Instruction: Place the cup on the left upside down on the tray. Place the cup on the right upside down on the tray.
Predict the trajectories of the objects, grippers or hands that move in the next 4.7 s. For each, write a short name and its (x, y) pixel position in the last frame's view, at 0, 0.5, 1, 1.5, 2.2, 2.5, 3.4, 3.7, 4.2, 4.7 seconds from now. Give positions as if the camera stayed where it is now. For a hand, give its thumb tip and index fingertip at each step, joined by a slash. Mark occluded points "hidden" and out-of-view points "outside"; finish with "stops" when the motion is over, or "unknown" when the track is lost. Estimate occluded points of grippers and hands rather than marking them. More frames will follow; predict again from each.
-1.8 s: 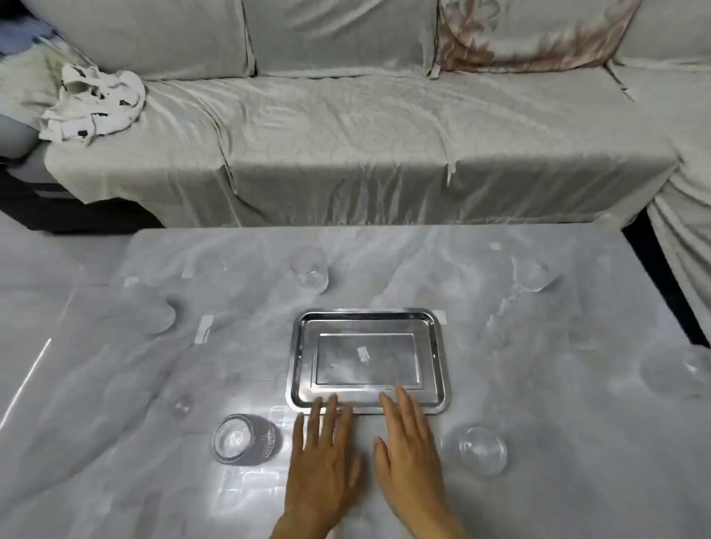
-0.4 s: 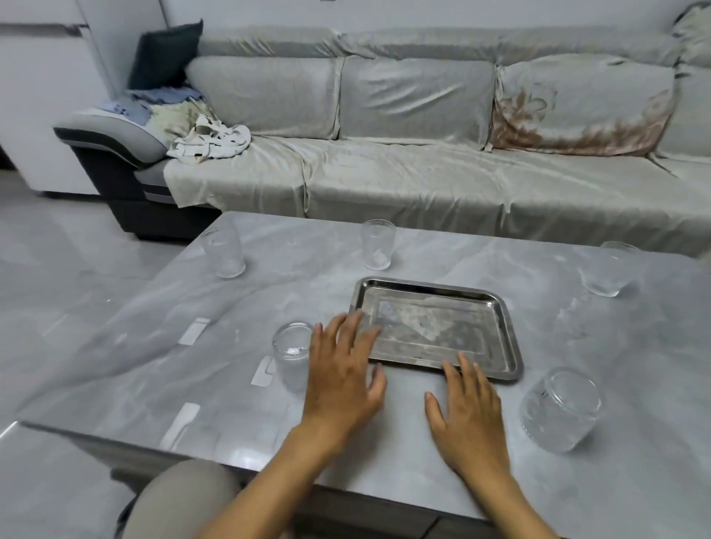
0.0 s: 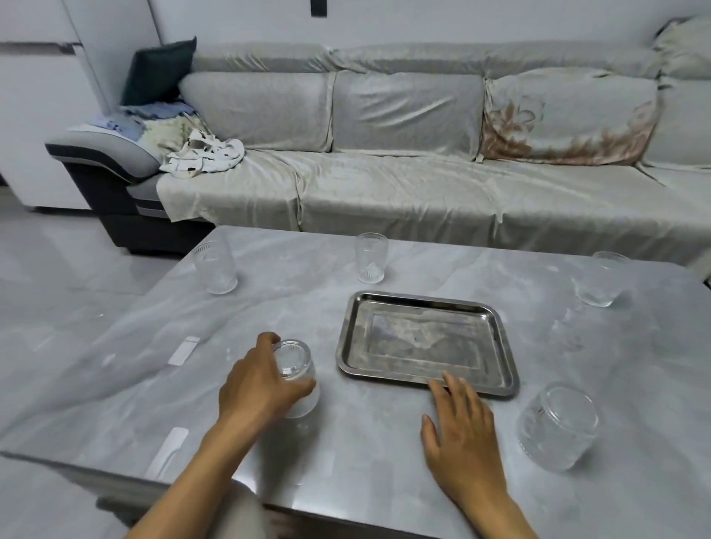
ribbed clear glass cup: (294, 378) (383, 316) (377, 297) stops
ribbed clear glass cup: (558, 426) (558, 426) (558, 426) (558, 426) (547, 420) (519, 384) (490, 316) (480, 315) (423, 301) (412, 306)
left hand: (313, 380)/(279, 339) (377, 310)/(360, 266) (348, 334)/(349, 328) (348, 335)/(342, 317) (381, 352)/(382, 324) (378, 311)/(386, 290) (343, 361)/(352, 345) stops
right hand: (426, 427)/(431, 387) (362, 343)/(393, 305) (362, 315)/(386, 296) (377, 326)/(409, 294) (529, 427)/(551, 368) (498, 392)/(519, 338) (474, 317)/(512, 286) (461, 318)/(497, 284) (409, 310)/(433, 275) (401, 319)/(416, 281)

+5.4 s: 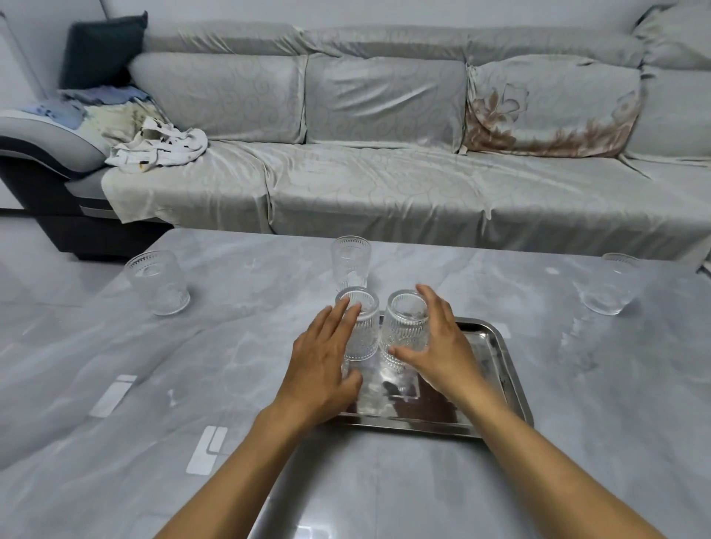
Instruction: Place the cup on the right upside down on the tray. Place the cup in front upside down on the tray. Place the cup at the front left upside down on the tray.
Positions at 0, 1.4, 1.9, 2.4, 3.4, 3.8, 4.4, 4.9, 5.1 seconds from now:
ribbed clear glass cup: (351, 262) (485, 289) (459, 329) stops
ribbed clear glass cup: (158, 283) (158, 283) (158, 283) (158, 283) (209, 292) (400, 351) (354, 354) (351, 365) (353, 366)
left hand: (355, 368)/(356, 305) (454, 318)/(468, 304) (389, 330)/(393, 305) (383, 334)/(376, 296) (201, 294)/(201, 297) (363, 355)/(359, 335) (366, 396)/(342, 344) (371, 409)/(347, 350) (379, 379)/(342, 305)
right hand: (389, 348)/(416, 288) (511, 279)/(483, 291) (444, 344)/(467, 301) (442, 327)/(482, 283) (244, 426)/(249, 389) (389, 359)/(432, 318) (357, 387)/(376, 328) (350, 406)/(363, 339) (383, 371)/(406, 313)

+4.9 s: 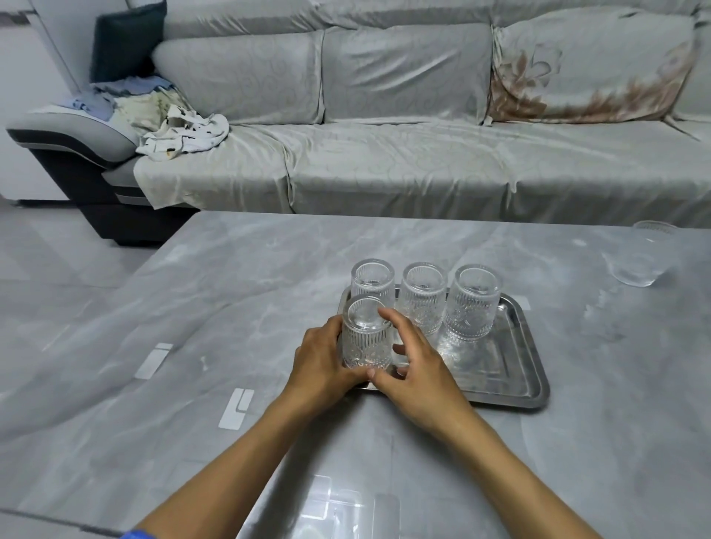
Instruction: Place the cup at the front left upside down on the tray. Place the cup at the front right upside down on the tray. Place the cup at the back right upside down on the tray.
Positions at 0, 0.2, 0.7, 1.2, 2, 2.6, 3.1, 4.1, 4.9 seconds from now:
ribbed clear glass cup: hidden outside outside outside (585, 319) (424, 341) stops
left hand: (385, 373)/(362, 320) (391, 344)/(356, 275) (648, 416)/(649, 342) (677, 437)/(661, 401) (402, 323)/(409, 302) (374, 337)/(375, 321) (374, 337)/(376, 322) (635, 428)/(604, 365) (646, 376)/(591, 323)
right hand: (365, 370)/(377, 308) (395, 337)/(418, 282) outside outside (591, 311)/(628, 283) (404, 349)/(427, 304) (406, 351)/(426, 302) (672, 285)/(677, 261) (643, 287)/(653, 266)

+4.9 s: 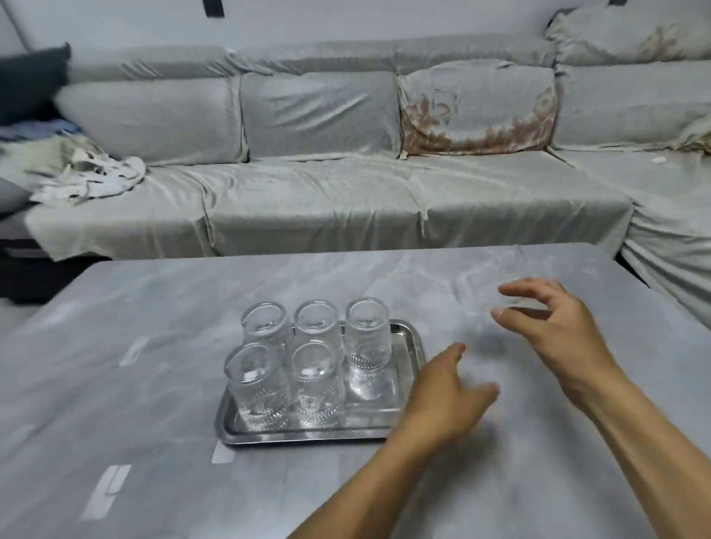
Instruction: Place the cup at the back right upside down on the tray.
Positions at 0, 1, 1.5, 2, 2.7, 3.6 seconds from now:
ribbed clear glass cup: (492, 284) (383, 365) (375, 378) stops
left hand: (504, 392)/(465, 344) (216, 344)/(214, 337) (230, 368)/(237, 361) (232, 369)/(239, 364) (231, 367)/(240, 362) (215, 433)/(223, 430)
right hand: (490, 310)/(498, 289) (350, 391)/(389, 343) (343, 402)/(386, 345) (344, 401)/(388, 341) (344, 400)/(389, 339) (434, 414)/(428, 422)

